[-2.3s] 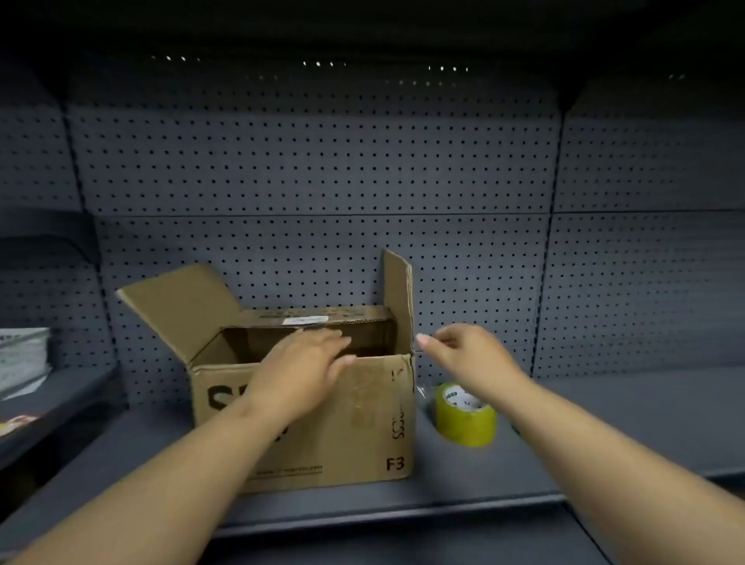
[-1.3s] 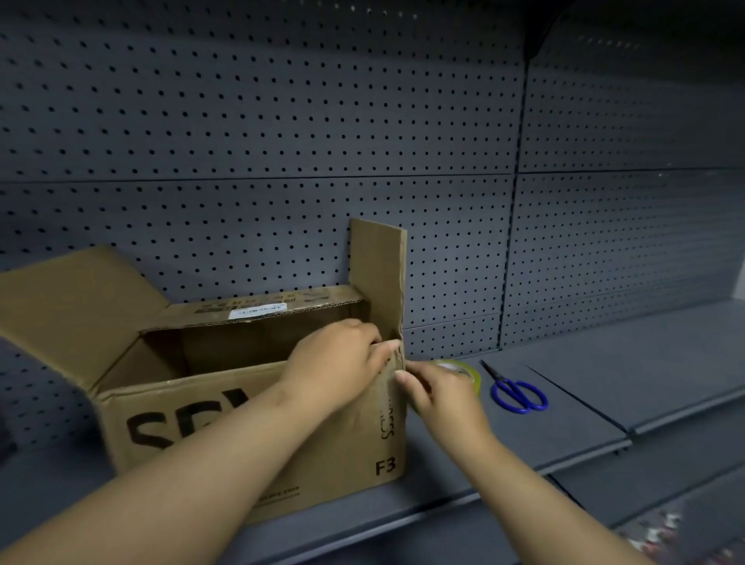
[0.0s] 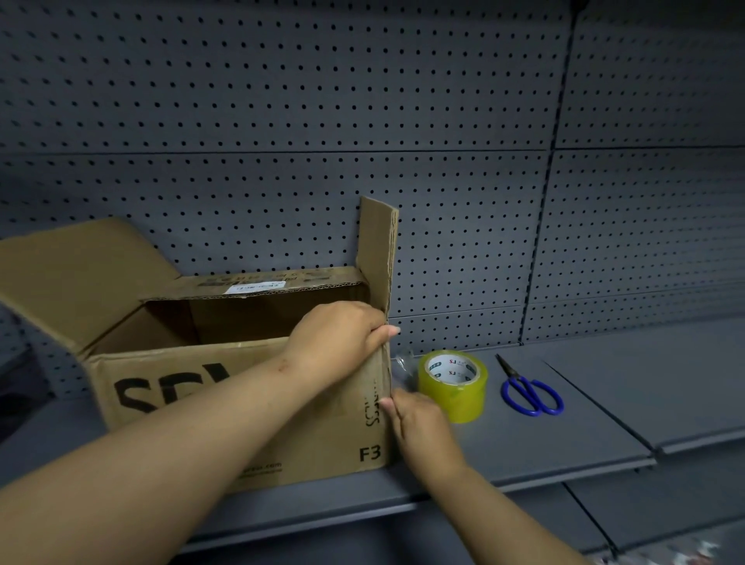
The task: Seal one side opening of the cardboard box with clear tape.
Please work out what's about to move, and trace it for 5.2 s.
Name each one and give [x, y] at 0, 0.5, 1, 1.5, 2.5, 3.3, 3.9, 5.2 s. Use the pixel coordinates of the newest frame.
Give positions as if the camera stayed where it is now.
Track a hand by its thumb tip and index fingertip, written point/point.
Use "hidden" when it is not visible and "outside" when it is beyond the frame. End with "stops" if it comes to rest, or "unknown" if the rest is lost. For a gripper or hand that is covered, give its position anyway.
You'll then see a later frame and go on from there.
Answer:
yellowish tape roll: [453, 386] [454, 380] [452, 352] [496, 282] hidden outside [466, 507] [470, 487]
left hand: [401, 319]/[379, 336] [400, 319]/[374, 332] [386, 281]/[372, 256] [520, 179]/[504, 188] outside [557, 292]/[561, 316] [410, 286]/[409, 302] [441, 308]/[441, 293]
right hand: [376, 398]/[392, 419] [417, 377]/[426, 375] [458, 370]/[463, 354] [514, 327]/[517, 294] outside [706, 543]/[666, 527] [496, 451]/[492, 471] [458, 405]/[462, 430]

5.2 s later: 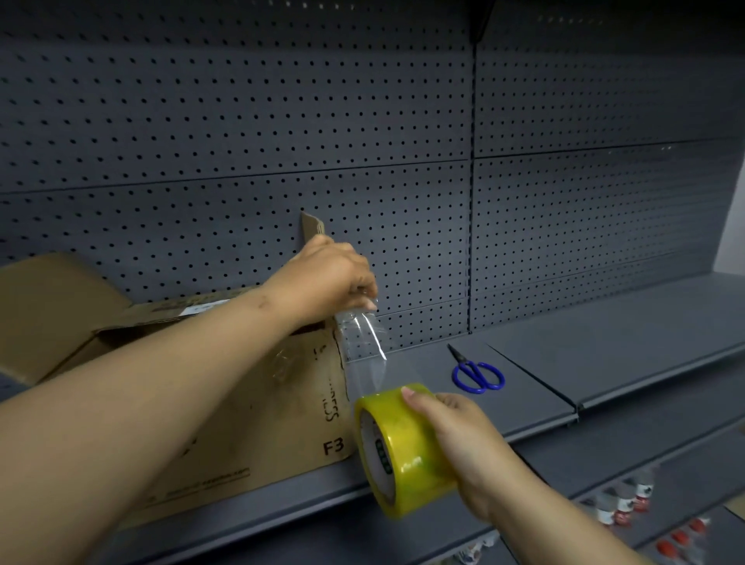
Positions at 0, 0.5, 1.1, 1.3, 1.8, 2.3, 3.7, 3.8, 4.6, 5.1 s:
brown cardboard box: [215, 402] [214, 398] [207, 398] [206, 398] [205, 397] [204, 395] [197, 400] [197, 400] [194, 398] [194, 394]
yellowish tape roll: [406, 450] [388, 461] [378, 464] [380, 464] [380, 462] [378, 465] [377, 466] [376, 465] [370, 473] [368, 461]
left hand: [378, 307]/[379, 294] [360, 320]/[356, 307] [348, 318]/[356, 320] [355, 333]/[346, 323] [355, 318]/[367, 323] [338, 351]/[328, 345] [342, 339]/[354, 307] [341, 345]/[361, 327] [324, 355]/[335, 364] [339, 384]/[340, 369]
right hand: [398, 388]/[404, 409] [375, 397]/[390, 424] [368, 404]/[378, 428] [369, 403]/[377, 424] [369, 400]/[376, 420] [367, 404]/[374, 426] [365, 402]/[371, 422] [365, 402]/[370, 422] [357, 399]/[373, 433] [355, 390]/[365, 409]

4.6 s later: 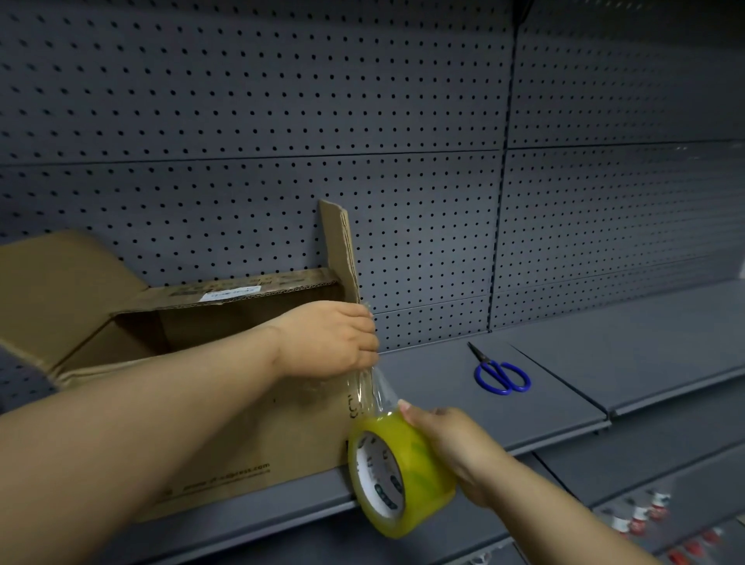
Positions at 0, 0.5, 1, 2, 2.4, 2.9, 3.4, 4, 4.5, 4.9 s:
brown cardboard box: [219, 388] [218, 384] [218, 386] [218, 381] [215, 386] [217, 387] [218, 378] [228, 376] stops
blue-handled scissors: [497, 372] [497, 372] [497, 372] [497, 372] [497, 372] [497, 372] [497, 372] [497, 372] [482, 357] [460, 374]
left hand: [353, 349]/[362, 358] [367, 379]/[366, 364] [357, 376]/[356, 381] [360, 389]/[357, 391] [359, 370]/[340, 325] [375, 358]/[374, 295] [363, 377]/[359, 387] [354, 402]/[348, 425] [376, 405]/[389, 417] [377, 418]/[381, 419]
right hand: [388, 396]/[402, 432] [383, 386]/[391, 407] [400, 410]/[389, 432] [384, 395]/[389, 418] [383, 397]/[390, 424] [384, 395]/[393, 427] [393, 398]/[392, 417] [398, 415]/[407, 437] [495, 386]/[491, 376] [471, 392]/[480, 391]

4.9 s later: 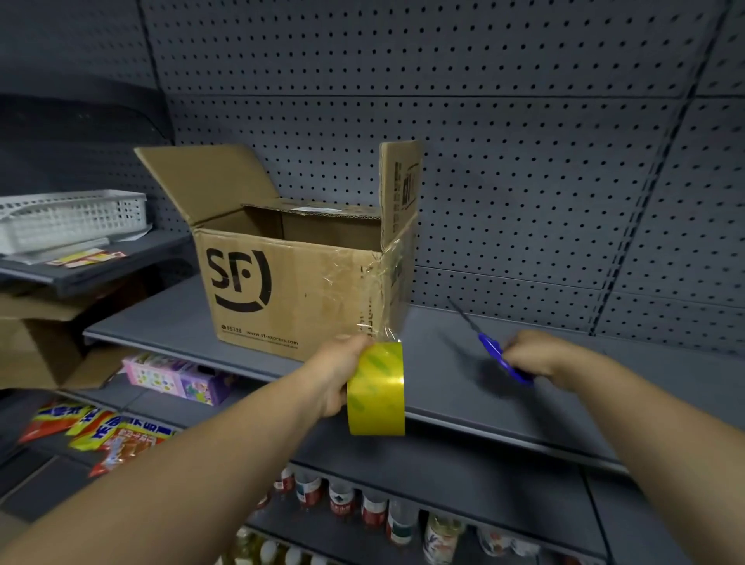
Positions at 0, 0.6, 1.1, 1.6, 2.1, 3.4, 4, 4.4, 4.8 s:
yellowish tape roll: [376, 389] [373, 390] [372, 391] [372, 395] [370, 395] [418, 396] [464, 391] [490, 352] [498, 347]
blue-handled scissors: [492, 346] [463, 341] [455, 340] [443, 331] [434, 333] [500, 342] [535, 361] [546, 362] [546, 362]
left hand: [377, 339]/[384, 344] [371, 342]/[380, 347] [369, 341]/[376, 348] [367, 341]/[375, 349] [365, 340]/[372, 348] [434, 345]/[440, 340] [494, 348]/[492, 335] [515, 348]/[507, 300] [519, 350]/[508, 291]
right hand: [499, 369]/[505, 369] [438, 332]/[465, 377] [427, 341]/[476, 377] [424, 338]/[475, 369] [414, 338]/[462, 362] [470, 360]/[503, 372] [537, 362]/[560, 372] [504, 311]/[497, 305] [516, 302]/[514, 305]

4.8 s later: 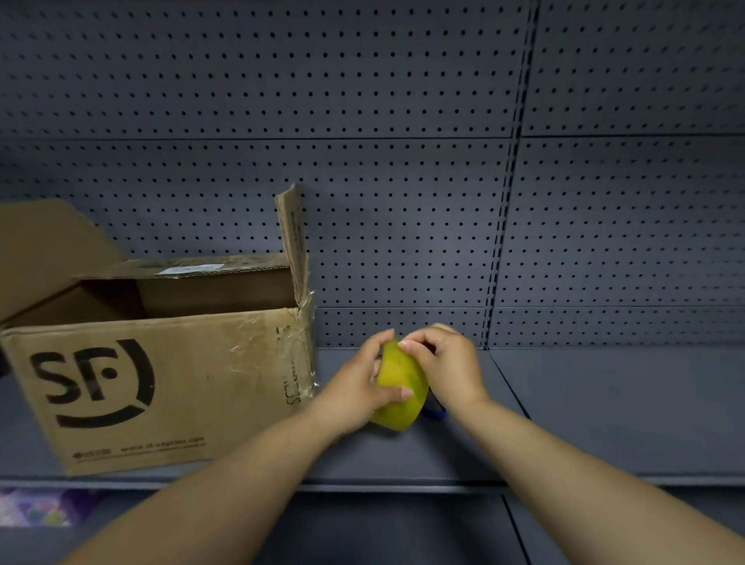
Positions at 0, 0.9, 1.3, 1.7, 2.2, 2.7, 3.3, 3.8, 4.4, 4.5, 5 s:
brown cardboard box: [165, 355] [165, 355] [165, 355] [165, 355] [165, 355] [145, 355] [125, 352] [128, 347] [119, 354] [120, 353] [112, 354]
yellowish tape roll: [398, 386] [395, 356] [366, 354] [376, 368] [379, 380] [371, 377] stops
blue-handled scissors: [433, 408] [433, 408] [440, 385] [451, 380] [456, 381] [451, 386] stops
left hand: [410, 392]/[395, 330] [415, 357]/[368, 304] [388, 362]/[381, 320] [388, 377]/[400, 353] [364, 369]/[379, 356] [255, 315]/[266, 326] [240, 313]/[248, 322] [244, 321]/[247, 321] [237, 316]/[243, 322] [237, 316]/[238, 319] [244, 306]/[271, 305]
right hand: [402, 340]/[401, 343] [424, 347]/[426, 360] [443, 398]/[434, 387] [472, 419]/[470, 407] [443, 401]/[440, 394] [268, 369]/[291, 350] [236, 378]/[269, 369] [245, 371]/[262, 397] [241, 333]/[249, 358] [243, 334]/[252, 353] [234, 328]/[247, 334]

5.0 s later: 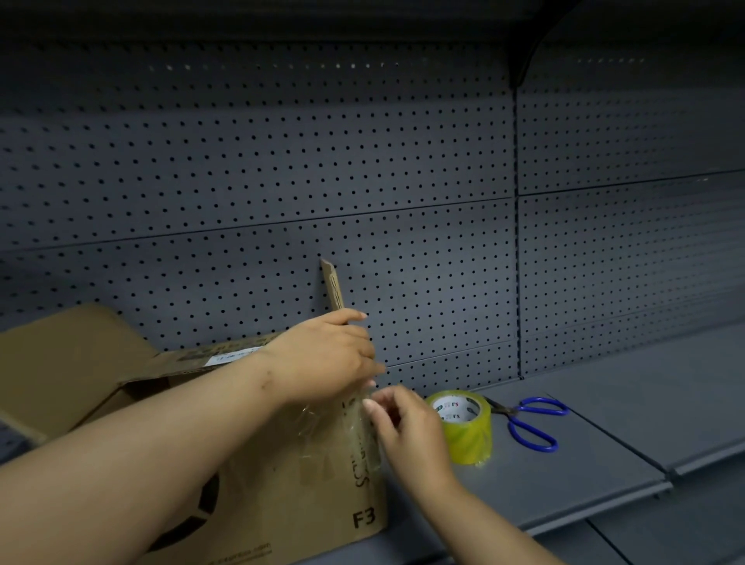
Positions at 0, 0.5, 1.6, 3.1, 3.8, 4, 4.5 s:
left hand: [375, 374]/[389, 370] [359, 398]/[372, 379] [372, 404]/[388, 339] [340, 433]/[357, 431] [345, 438]/[359, 436] [356, 428]/[362, 433] [377, 349]/[370, 330]
right hand: [361, 401]/[369, 404] [360, 435]/[373, 444] [353, 465]/[386, 475] [353, 451]/[385, 470] [362, 441]/[375, 469] [362, 460]/[369, 463] [415, 411]/[438, 439]

